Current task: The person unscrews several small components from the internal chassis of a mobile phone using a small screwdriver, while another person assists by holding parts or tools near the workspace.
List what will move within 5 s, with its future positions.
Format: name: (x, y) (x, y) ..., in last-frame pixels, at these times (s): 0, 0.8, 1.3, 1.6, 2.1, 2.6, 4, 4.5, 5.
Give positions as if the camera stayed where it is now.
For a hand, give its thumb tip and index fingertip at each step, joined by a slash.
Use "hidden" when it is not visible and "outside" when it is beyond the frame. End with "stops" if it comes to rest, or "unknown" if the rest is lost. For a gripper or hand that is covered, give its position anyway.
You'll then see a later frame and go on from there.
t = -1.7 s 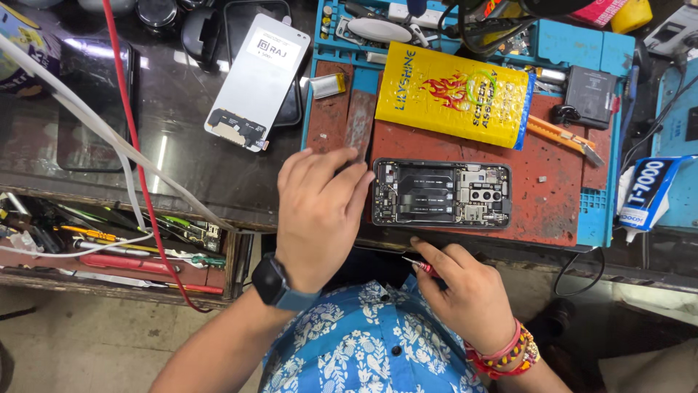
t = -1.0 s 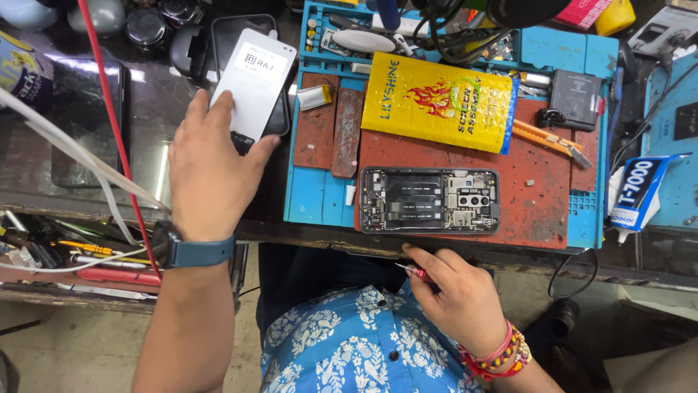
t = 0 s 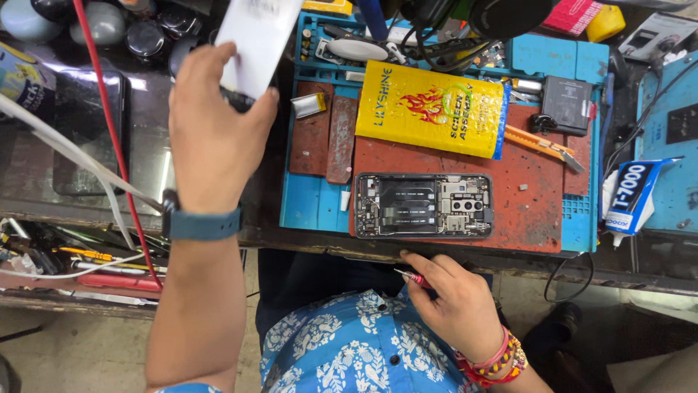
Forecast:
white phone screen assembly: (255, 39) (388, 77) (385, 91) stops
left hand: (268, 96)/(228, 50) (396, 129)/(367, 74) (275, 62)/(229, 19) (273, 60)/(217, 4) (272, 62)/(208, 4) (278, 63)/outside (270, 62)/(228, 10) (297, 196)/(299, 177) (353, 270)/(359, 257)
right hand: (411, 281)/(406, 255) (411, 281)/(406, 256) (411, 283)/(406, 258) (413, 283)/(408, 257) (413, 284)/(408, 257) (414, 283)/(409, 256) (410, 281)/(408, 258) (417, 284)/(416, 265) (409, 289)/(409, 270)

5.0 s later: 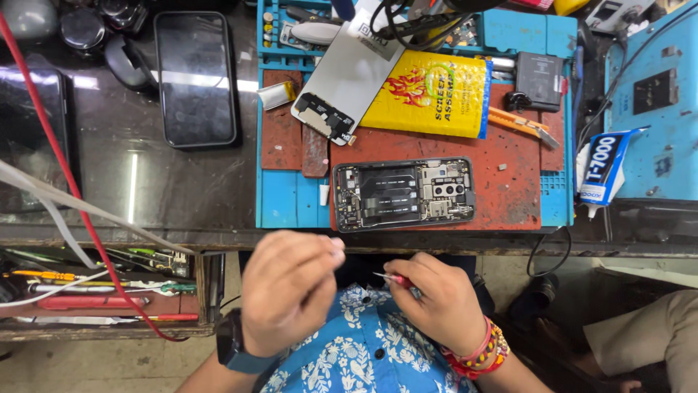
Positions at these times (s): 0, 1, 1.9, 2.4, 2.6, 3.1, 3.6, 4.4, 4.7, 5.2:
small red screwdriver: (402, 282) (443, 311) (497, 262) (498, 243) (517, 238) (527, 232) (480, 200) (400, 168) (398, 167) (387, 162)
left hand: (330, 267)/(334, 254) (395, 314)/(398, 300) (357, 241)/(353, 209) (355, 235)/(358, 206) stops
right hand: (392, 278)/(390, 260) (439, 332)/(425, 299) (508, 269)/(518, 237) (506, 247)/(531, 216) (529, 242)/(553, 217) (538, 233)/(564, 217) (482, 202)/(514, 167) (398, 177)/(413, 136) (393, 179)/(407, 135) (378, 168)/(397, 151)

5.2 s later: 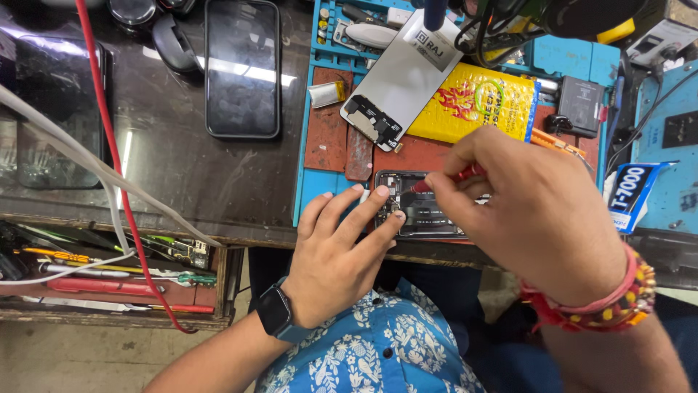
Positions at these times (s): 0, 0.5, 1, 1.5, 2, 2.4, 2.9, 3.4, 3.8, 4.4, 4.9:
white phone screen assembly: (402, 81) (402, 81) (402, 81) (402, 81) (402, 81) (402, 81) (402, 81) (402, 81) (402, 81) (400, 72) (406, 61)
small red screwdriver: (445, 179) (429, 183) (415, 190) (416, 186) (426, 183) (432, 184) (434, 187) (437, 195) (441, 197) (442, 203) (446, 202)
wooden tool drawer: (113, 273) (113, 273) (113, 273) (113, 273) (113, 273) (68, 250) (66, 236) hidden hidden hidden hidden
left hand: (386, 244)/(401, 216) (386, 244)/(399, 216) (365, 261)/(389, 231) (285, 305)/(295, 289) (252, 288)/(261, 280) (257, 251)/(261, 249) (274, 262)/(274, 263) (370, 219)/(377, 199) (342, 199)/(328, 162) (387, 136)/(362, 43) (393, 115)/(386, 21)
right hand: (434, 184)/(456, 169) (432, 207)/(438, 184) (421, 223)/(406, 187) (415, 202)/(407, 171) (418, 202)/(410, 167) (422, 206)/(421, 168) (422, 208)/(419, 169) (428, 214)/(427, 187) (444, 217)/(436, 196) (446, 227)/(447, 197) (449, 226)/(450, 196)

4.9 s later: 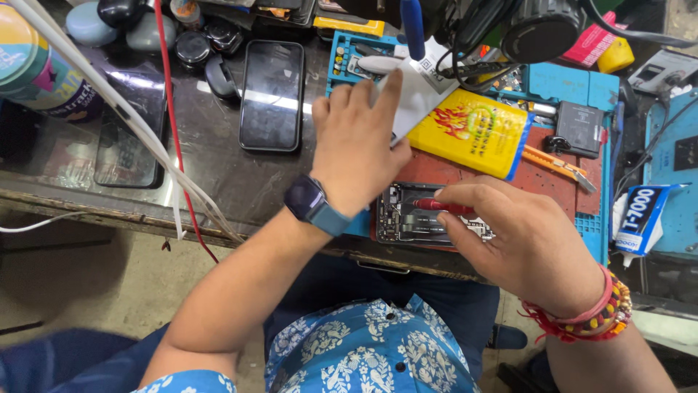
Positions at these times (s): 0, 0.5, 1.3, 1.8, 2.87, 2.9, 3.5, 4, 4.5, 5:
small red screwdriver: (441, 205) (440, 205) (437, 205) (429, 206) (437, 207) (437, 208) (435, 208) (420, 198) stops
yellow screen assembly packet: (462, 131) (438, 145) stops
left hand: (401, 142)/(393, 70) (354, 176)/(370, 155) (388, 255)/(387, 229) (385, 254)/(389, 230) (369, 245)/(375, 223) (370, 245)/(373, 222) (328, 217)/(329, 204) (335, 212)/(330, 195) (358, 235)/(365, 226) (358, 215)/(369, 200)
right hand: (445, 226)/(444, 200) (443, 224)/(442, 197) (431, 224)/(436, 199) (433, 221)/(428, 196) (433, 223)/(437, 197) (433, 223)/(437, 197) (430, 221)/(431, 196) (419, 215)/(410, 181) (417, 214)/(404, 175) (421, 208)/(402, 186)

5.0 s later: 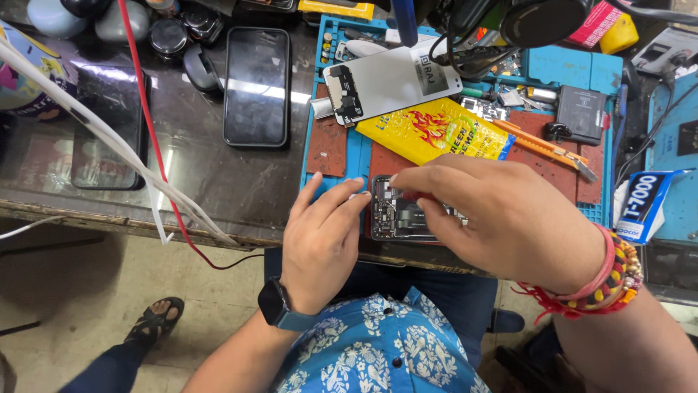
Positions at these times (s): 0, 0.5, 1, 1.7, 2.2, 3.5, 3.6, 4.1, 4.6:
small red screwdriver: (414, 195) (425, 192) (483, 184) (593, 249) (598, 289) (487, 270) (479, 270) (446, 259) (450, 255)
left hand: (354, 211)/(365, 196) (378, 209)/(373, 188) (384, 182)/(384, 169) (356, 181)/(364, 160) (417, 267)/(425, 238) (407, 260)/(427, 221) (406, 260)/(426, 221) (406, 263)/(427, 220) (404, 261)/(419, 220)
right hand: (421, 205)/(399, 182) (426, 205)/(411, 177) (476, 190)/(490, 160) (608, 256)/(660, 223) (645, 288)/(601, 282) (456, 271)/(469, 233) (449, 269)/(461, 230) (426, 272)/(438, 218) (427, 267)/(442, 216)

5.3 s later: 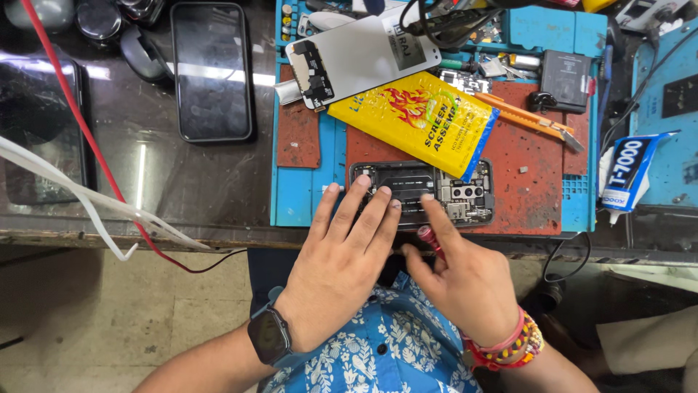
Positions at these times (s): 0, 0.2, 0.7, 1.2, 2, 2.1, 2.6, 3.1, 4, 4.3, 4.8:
small red screwdriver: (432, 241) (418, 244) (421, 245) (439, 250) (475, 267) (475, 266) (456, 286) (500, 277) (514, 233) (559, 228) (556, 234)
left hand: (379, 251)/(392, 204) (377, 253)/(391, 204) (384, 255)/(391, 204) (387, 256)/(398, 207) (397, 252)/(413, 206) (398, 252)/(414, 205) (405, 254)/(413, 199) (403, 260)/(414, 206) stops
right hand: (408, 255)/(424, 197) (401, 260)/(414, 201) (404, 261)/(421, 196) (413, 264)/(434, 201) (443, 265)/(464, 219) (442, 265)/(463, 219) (426, 282)/(442, 240) (484, 278)/(472, 255) (514, 235)/(514, 222) (574, 234)/(562, 218) (569, 236)/(564, 228)

